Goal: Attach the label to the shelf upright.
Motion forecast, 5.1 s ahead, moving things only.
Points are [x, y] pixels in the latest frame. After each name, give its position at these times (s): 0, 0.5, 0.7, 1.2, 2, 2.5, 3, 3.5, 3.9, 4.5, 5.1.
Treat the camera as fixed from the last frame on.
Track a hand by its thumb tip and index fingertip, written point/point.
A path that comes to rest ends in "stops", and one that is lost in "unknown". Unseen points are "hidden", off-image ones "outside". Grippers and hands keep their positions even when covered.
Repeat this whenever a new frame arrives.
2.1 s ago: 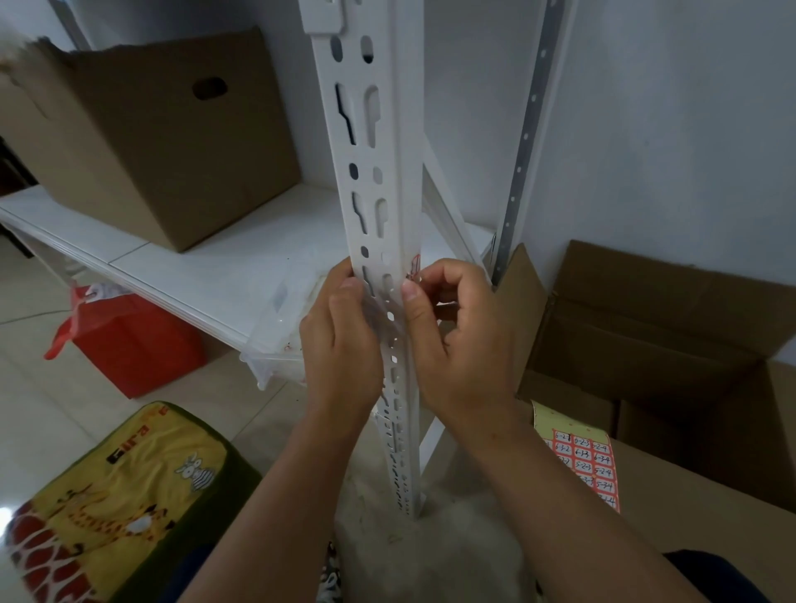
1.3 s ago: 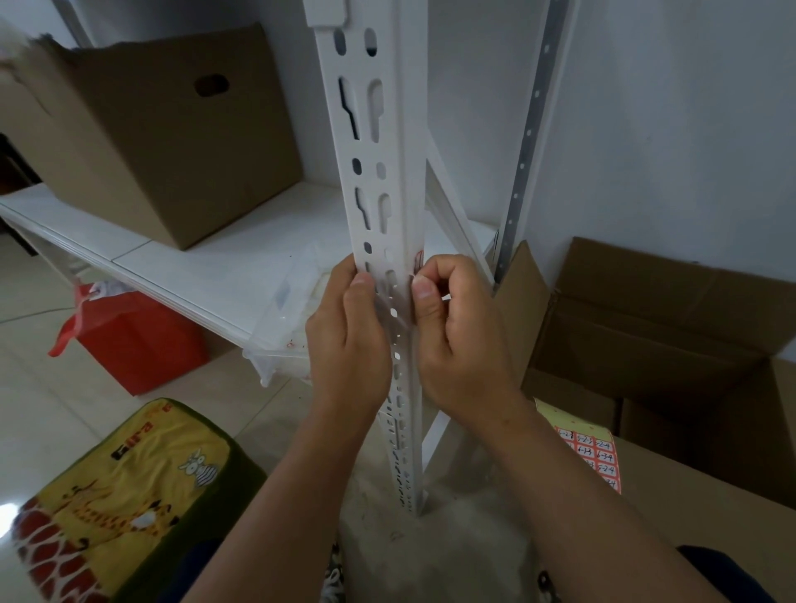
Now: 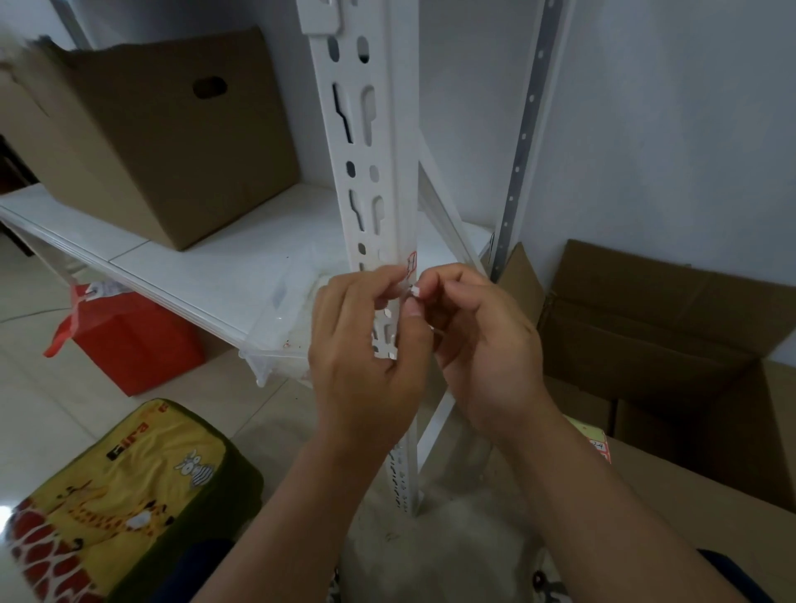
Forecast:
left hand: [405, 294]/[397, 275] [413, 291]/[405, 285] [403, 289]/[398, 288] [338, 276]/[367, 295] [359, 273]/[371, 282] [314, 263]/[351, 298] [314, 287]/[316, 328] [312, 326]/[326, 341] [317, 276]/[338, 265] [365, 250]/[388, 254] [363, 247]/[386, 260]
right hand: [445, 286]/[414, 301] [452, 285]/[411, 298] [449, 286]/[404, 295] [451, 289]/[394, 293] [450, 289]/[400, 299] [458, 287]/[409, 301] [455, 290]/[416, 299] [449, 270]/[441, 329] [419, 277]/[407, 257] [411, 254]/[405, 243] [413, 254]/[402, 256]

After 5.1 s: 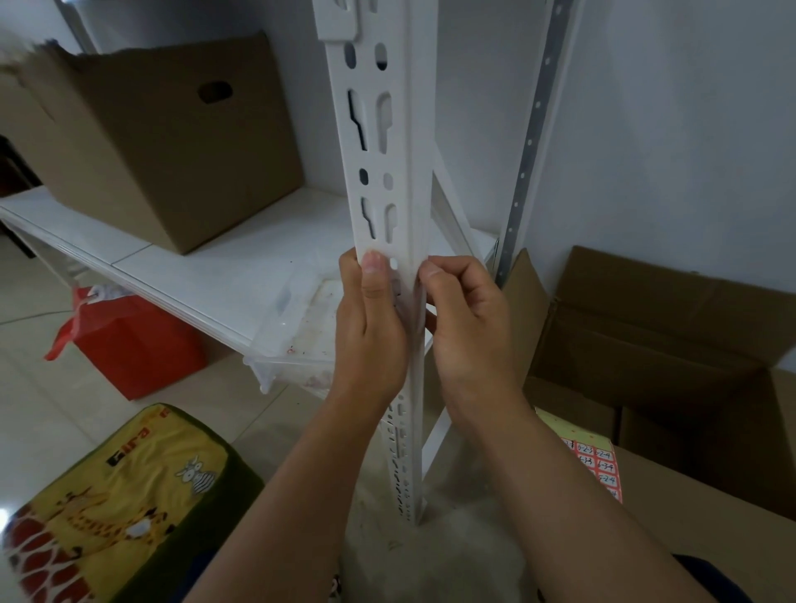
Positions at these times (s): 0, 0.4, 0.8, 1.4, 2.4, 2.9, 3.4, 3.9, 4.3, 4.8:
right hand: [424, 262]/[413, 264] [423, 264]/[416, 266] [422, 263]/[415, 270] [427, 284]/[430, 265] [434, 286]/[432, 265] [430, 285]/[427, 267] [434, 290]/[434, 265] [433, 290]/[436, 263] [432, 292]/[436, 263] [426, 302]/[426, 279]

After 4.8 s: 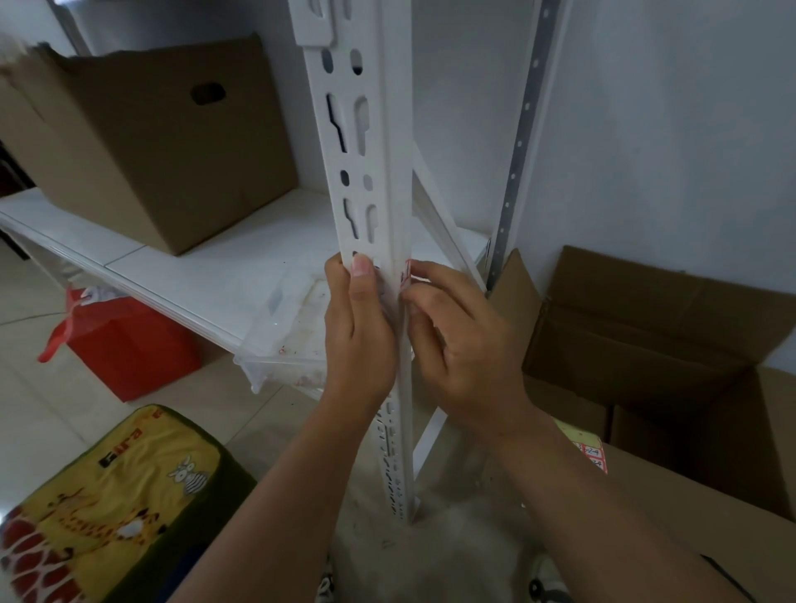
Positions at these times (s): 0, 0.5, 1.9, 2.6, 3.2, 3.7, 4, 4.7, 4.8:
left hand: [361, 261]/[378, 265] [361, 259]/[384, 263] [362, 261]/[382, 269] [362, 261]/[380, 270] [363, 262]/[382, 271] [426, 300]/[407, 275] [417, 289]/[410, 287] [313, 255]/[315, 315] [317, 257]/[304, 317]
right hand: [411, 301]/[412, 278] [413, 272]/[409, 267] [405, 276]/[409, 274] [404, 279]/[409, 268] [426, 279]/[422, 288] [461, 282]/[433, 302] [451, 283]/[418, 306] [424, 273]/[411, 265] [412, 276]/[395, 271]

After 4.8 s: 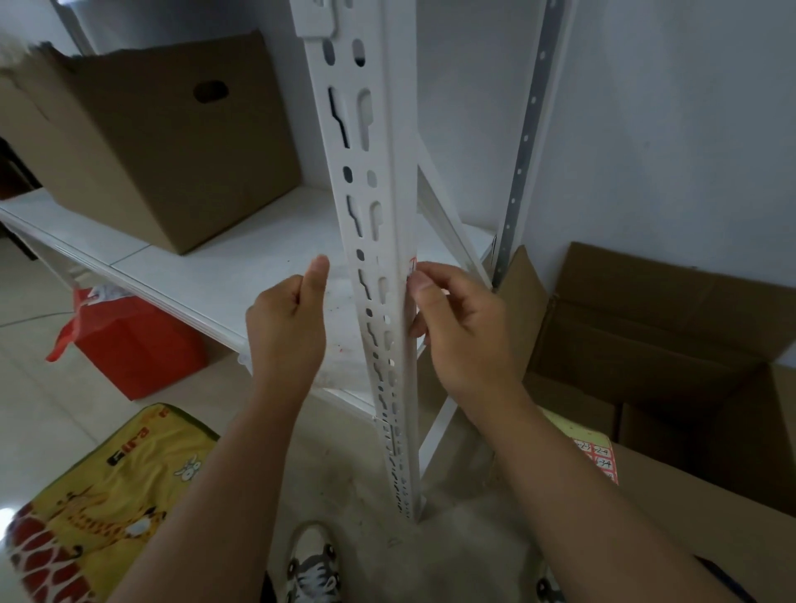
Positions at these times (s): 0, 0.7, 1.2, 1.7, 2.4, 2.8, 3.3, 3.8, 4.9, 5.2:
left hand: [320, 255]/[308, 317] [322, 276]/[341, 279] [409, 266]/[340, 209] [406, 266]/[332, 218] [411, 265]/[343, 211] [412, 266]/[346, 215] [413, 263]/[339, 215] [414, 267]/[349, 212] [408, 270]/[331, 223] [411, 275]/[337, 217]
right hand: [417, 274]/[400, 270] [432, 274]/[396, 287] [477, 271]/[404, 287] [485, 276]/[406, 293] [513, 264]/[443, 262] [500, 261]/[429, 259] [461, 253]/[448, 209] [471, 259]/[451, 216] [473, 268]/[410, 281] [475, 280]/[415, 285]

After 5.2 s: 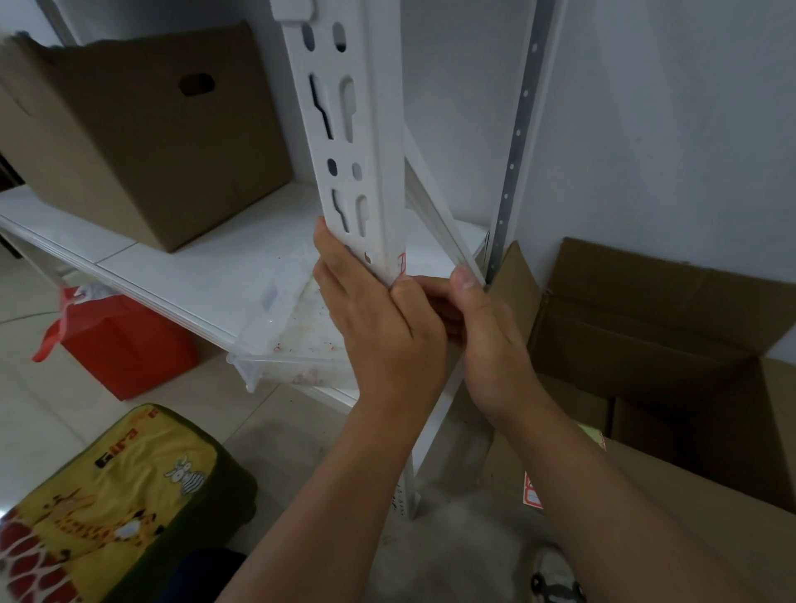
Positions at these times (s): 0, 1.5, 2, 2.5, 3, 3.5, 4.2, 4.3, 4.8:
left hand: [399, 272]/[323, 212] [409, 287]/[347, 263] [424, 295]/[388, 266] [425, 309]/[415, 280] [434, 320]/[423, 286] [431, 319]/[426, 300] [286, 265]/[289, 316] [304, 295]/[300, 323] [319, 301]/[329, 310]
right hand: [464, 276]/[404, 282] [422, 305]/[407, 287] [450, 281]/[431, 292] [436, 304]/[410, 310] [435, 291]/[436, 325] [428, 311]/[403, 319] [455, 292]/[404, 299] [466, 291]/[421, 290] [419, 309]/[413, 280]

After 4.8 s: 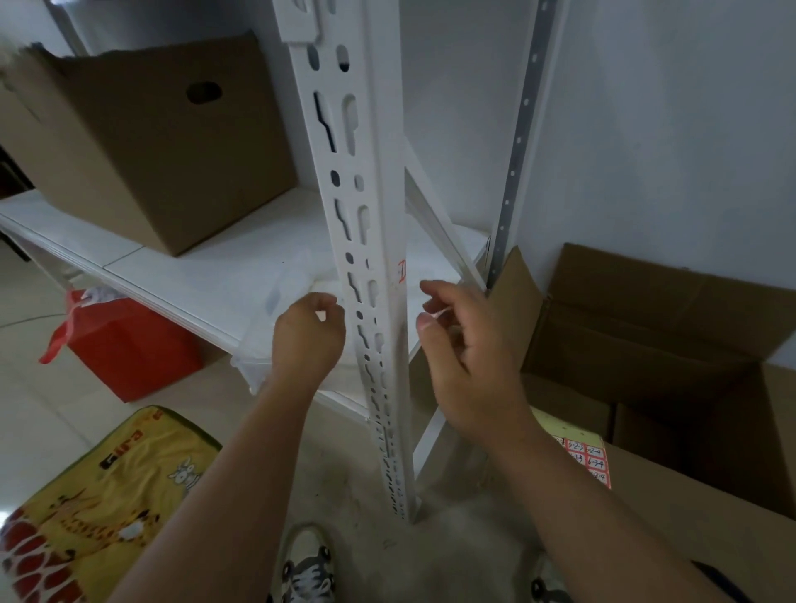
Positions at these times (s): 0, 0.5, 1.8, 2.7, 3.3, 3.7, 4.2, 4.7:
left hand: [322, 306]/[331, 314] [402, 257]/[333, 202] [400, 258]/[317, 205] [360, 280]/[345, 229] [365, 278]/[336, 228] [364, 276]/[334, 228] [355, 268]/[365, 255] [358, 268]/[362, 254]
right hand: [419, 314]/[414, 286] [420, 305]/[416, 261] [458, 300]/[440, 284] [404, 261]/[387, 273] [406, 260]/[382, 279] [405, 259]/[386, 287] [397, 263]/[384, 282] [397, 260]/[401, 268]

